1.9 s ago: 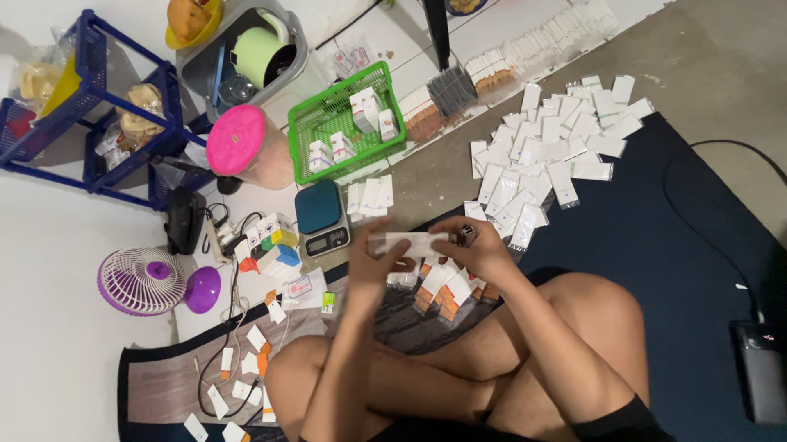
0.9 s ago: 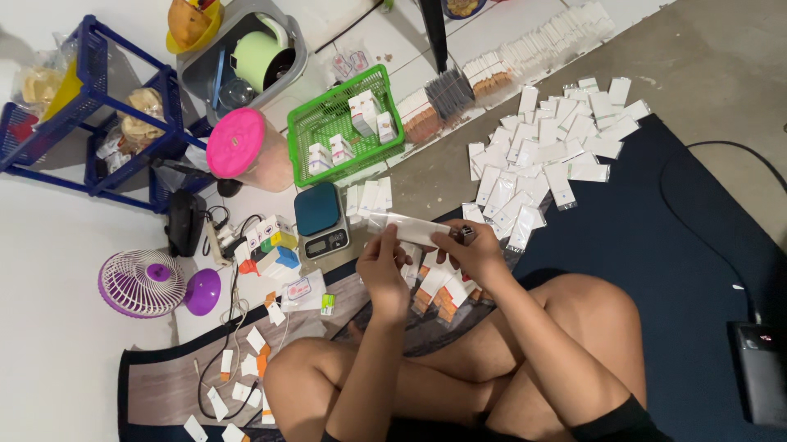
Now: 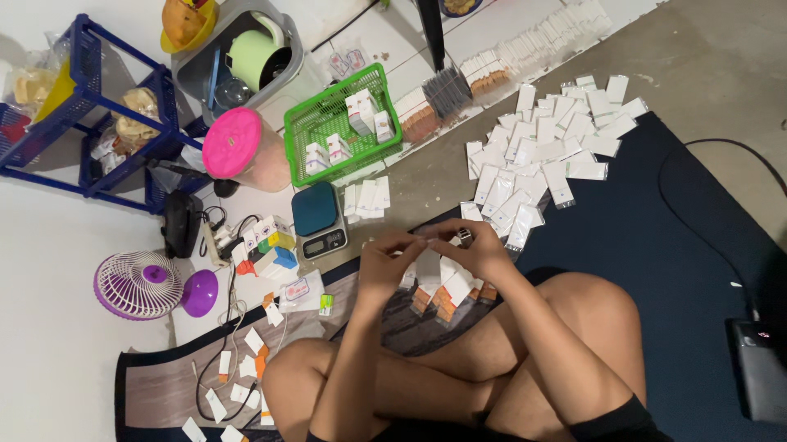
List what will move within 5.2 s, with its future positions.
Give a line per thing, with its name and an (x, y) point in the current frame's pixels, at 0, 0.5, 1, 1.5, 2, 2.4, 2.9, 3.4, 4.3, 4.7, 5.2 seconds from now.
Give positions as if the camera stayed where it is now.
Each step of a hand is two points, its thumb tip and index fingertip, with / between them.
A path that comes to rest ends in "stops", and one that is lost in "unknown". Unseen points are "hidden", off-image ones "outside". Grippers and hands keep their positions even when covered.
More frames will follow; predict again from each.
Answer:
red and metal stapler: (464, 237) (471, 238) (468, 234) (468, 237) (485, 237) (492, 247) (494, 248) (493, 245) (500, 238) stops
white card in clear plastic: (427, 262) (434, 271) (431, 262) (428, 262) (444, 266) (461, 263) (464, 265) (471, 267) (371, 261) stops
left hand: (427, 241)/(423, 237) (425, 244)/(425, 244) (435, 250)/(431, 247) (424, 247)/(424, 248) (443, 253)/(438, 250) (469, 258)/(462, 259) (474, 258)/(472, 261) (482, 273)/(483, 261) (361, 257)/(361, 253) (363, 217)/(362, 215) (370, 205)/(362, 197)
right hand: (427, 242)/(426, 227) (439, 239)/(435, 235) (437, 239)/(437, 229) (437, 237)/(435, 226) (494, 202)/(476, 209) (511, 213)/(502, 237) (509, 215)/(506, 238) (506, 209)/(504, 231) (519, 196)/(512, 222) stops

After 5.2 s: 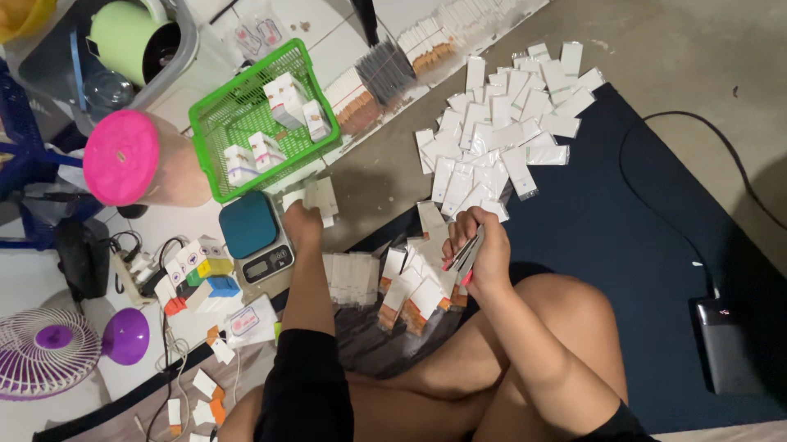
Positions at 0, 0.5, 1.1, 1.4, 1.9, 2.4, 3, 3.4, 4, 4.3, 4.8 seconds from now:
red and metal stapler: (466, 254) (464, 251) (423, 271) (421, 272) (423, 275) (436, 255) (439, 259) (437, 262) (431, 259) (433, 264) (439, 260)
white card in clear plastic: (294, 201) (293, 221) (353, 290) (370, 295) (369, 295) (374, 281) (383, 285) (385, 298) stops
left hand: (312, 210)/(301, 202) (299, 207)/(285, 218) (367, 256)/(357, 245) (376, 297)/(359, 261) (378, 301)/(350, 252) (334, 274)/(337, 280) (349, 280)/(350, 279) (357, 279)/(353, 268) (356, 277)/(353, 268) (360, 287)/(353, 280) (351, 289)/(350, 284)
right hand: (473, 207)/(471, 236) (469, 207)/(470, 235) (389, 283)/(382, 271) (390, 269)/(388, 274) (389, 269)/(389, 272) (400, 259)/(395, 248) (403, 261)/(399, 251) (400, 266)/(396, 259) (393, 268)/(389, 256) (392, 273)/(390, 267) (400, 269)/(397, 265)

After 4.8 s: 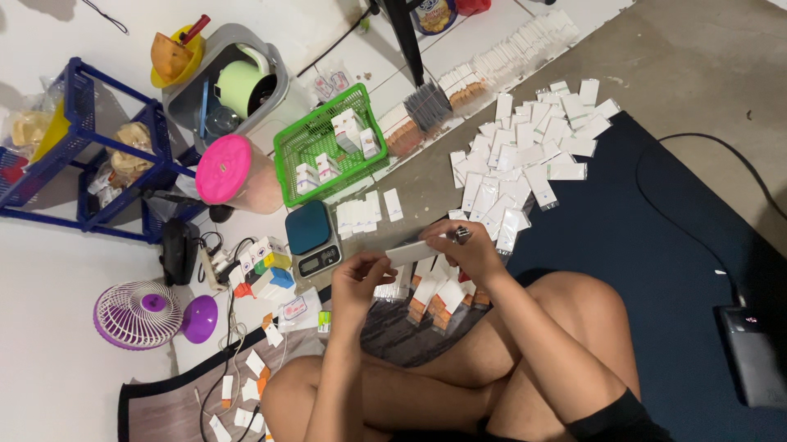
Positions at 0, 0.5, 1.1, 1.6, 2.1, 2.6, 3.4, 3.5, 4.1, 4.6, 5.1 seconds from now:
red and metal stapler: (460, 236) (458, 238) (457, 242) (457, 250) (450, 250) (447, 252) (448, 247) (448, 246) (459, 241) stops
white card in clear plastic: (409, 253) (407, 257) (406, 263) (406, 272) (395, 260) (396, 251) (401, 241) (401, 238) (422, 268) (422, 277) (419, 266)
left hand: (387, 262)/(386, 258) (395, 264)/(388, 256) (391, 263)/(388, 254) (384, 277)/(395, 267) (399, 251)/(393, 255) (424, 244)/(419, 240) (371, 237)/(373, 234) (370, 233)/(371, 230) (417, 250)/(412, 244) (413, 254)/(418, 254) (426, 257)/(420, 250)
right hand: (427, 241)/(425, 238) (424, 247)/(422, 243) (428, 250)/(416, 243) (432, 262)/(421, 262) (416, 260)/(414, 251) (416, 258)/(412, 254) (417, 251)/(412, 246) (418, 253)/(415, 246) (420, 246)/(417, 239) (427, 246)/(423, 242) (428, 244)/(424, 233)

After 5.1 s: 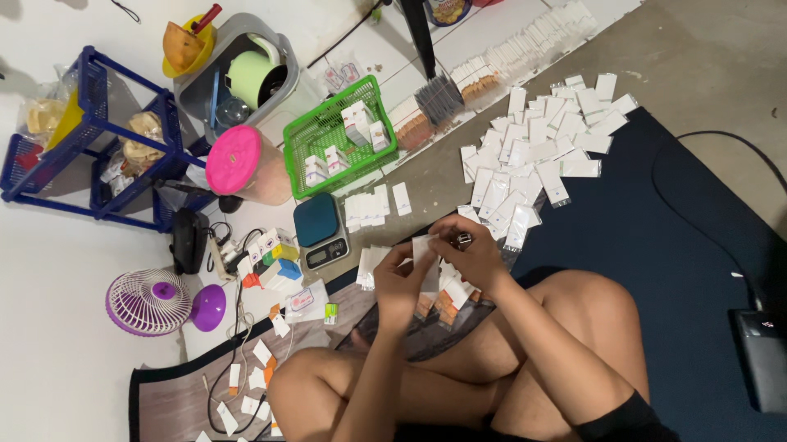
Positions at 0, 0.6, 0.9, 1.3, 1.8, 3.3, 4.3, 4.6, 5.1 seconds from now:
red and metal stapler: (462, 239) (465, 240) (468, 236) (487, 235) (491, 250) (499, 242) (498, 237) (499, 239) (492, 239)
white card in clear plastic: (425, 262) (427, 260) (439, 265) (451, 263) (462, 261) (363, 270) hidden hidden hidden
left hand: (432, 253)/(426, 245) (426, 242)/(426, 242) (440, 248)/(438, 247) (448, 252)/(445, 251) (473, 258)/(468, 258) (355, 265)/(353, 257) (385, 231)/(385, 234) (411, 200)/(405, 205) (409, 194)/(393, 191)
right hand: (435, 239)/(431, 228) (434, 239)/(432, 223) (438, 232)/(436, 236) (507, 208)/(495, 219) (507, 217)/(499, 241) (513, 199)/(510, 227) (510, 196)/(507, 220) (509, 197)/(506, 223) (497, 200)/(500, 219)

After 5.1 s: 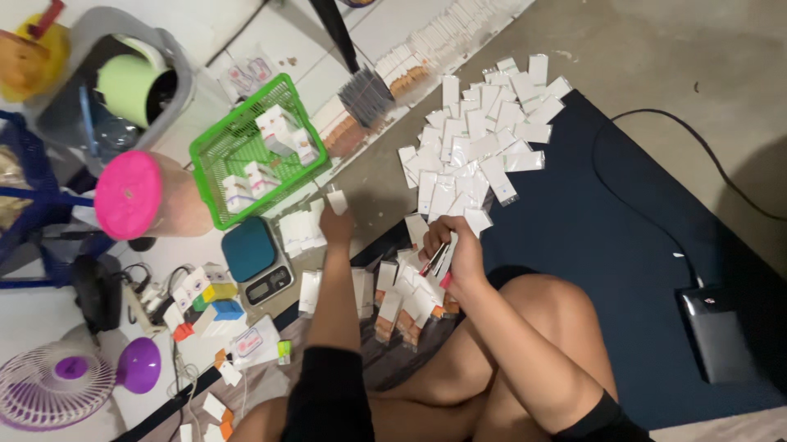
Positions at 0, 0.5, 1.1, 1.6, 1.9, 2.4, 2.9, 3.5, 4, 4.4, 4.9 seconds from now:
red and metal stapler: (441, 260) (413, 255) (409, 263) (418, 253) (418, 254) (419, 255) (421, 252) (422, 255) (420, 254) (417, 259) (421, 263)
white card in clear plastic: (338, 203) (328, 261) (340, 305) (356, 289) (363, 290) (366, 291) (374, 287) (374, 292) (367, 298) (369, 308) (376, 319)
left hand: (348, 205)/(330, 201) (351, 238)/(341, 231) (361, 271)/(348, 259) (327, 275)/(325, 271) (330, 274)/(328, 271) (340, 277)/(337, 275) (348, 281)/(344, 275) (349, 280)/(346, 272) (344, 283)/(344, 285) (362, 278)/(356, 273) (367, 287)/(362, 281)
right hand: (441, 216)/(447, 237) (379, 255)/(373, 244) (374, 263)/(371, 257) (387, 249)/(384, 244) (388, 251)/(383, 246) (387, 246)/(384, 243) (391, 244)/(390, 241) (390, 252)/(390, 248) (388, 252)/(386, 248) (383, 260)/(379, 250) (381, 274)/(380, 265)

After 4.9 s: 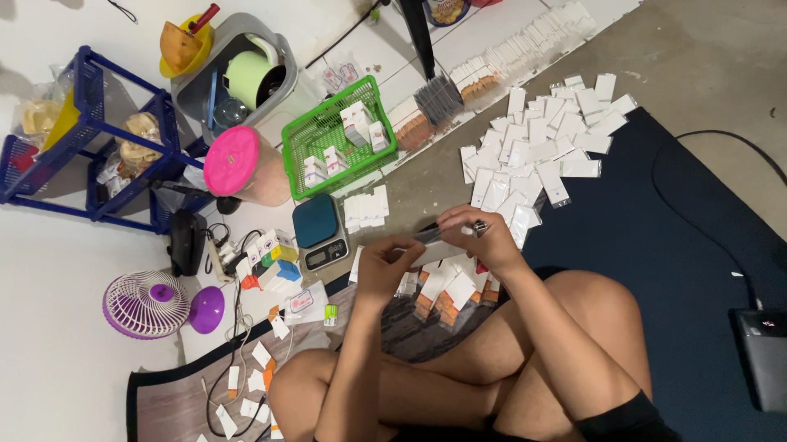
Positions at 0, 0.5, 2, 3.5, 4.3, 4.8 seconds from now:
white card in clear plastic: (437, 249) (441, 250) (423, 251) (414, 238) (420, 227) (410, 220)
left hand: (424, 248)/(419, 244) (424, 250)/(420, 244) (405, 246)/(399, 242) (414, 239)/(411, 249) (392, 226)/(390, 230) (391, 219)/(390, 222)
right hand: (439, 235)/(439, 226) (446, 227)/(449, 221) (438, 236)/(431, 230) (433, 244)/(429, 220) (433, 235)/(431, 242) (444, 232)/(442, 205)

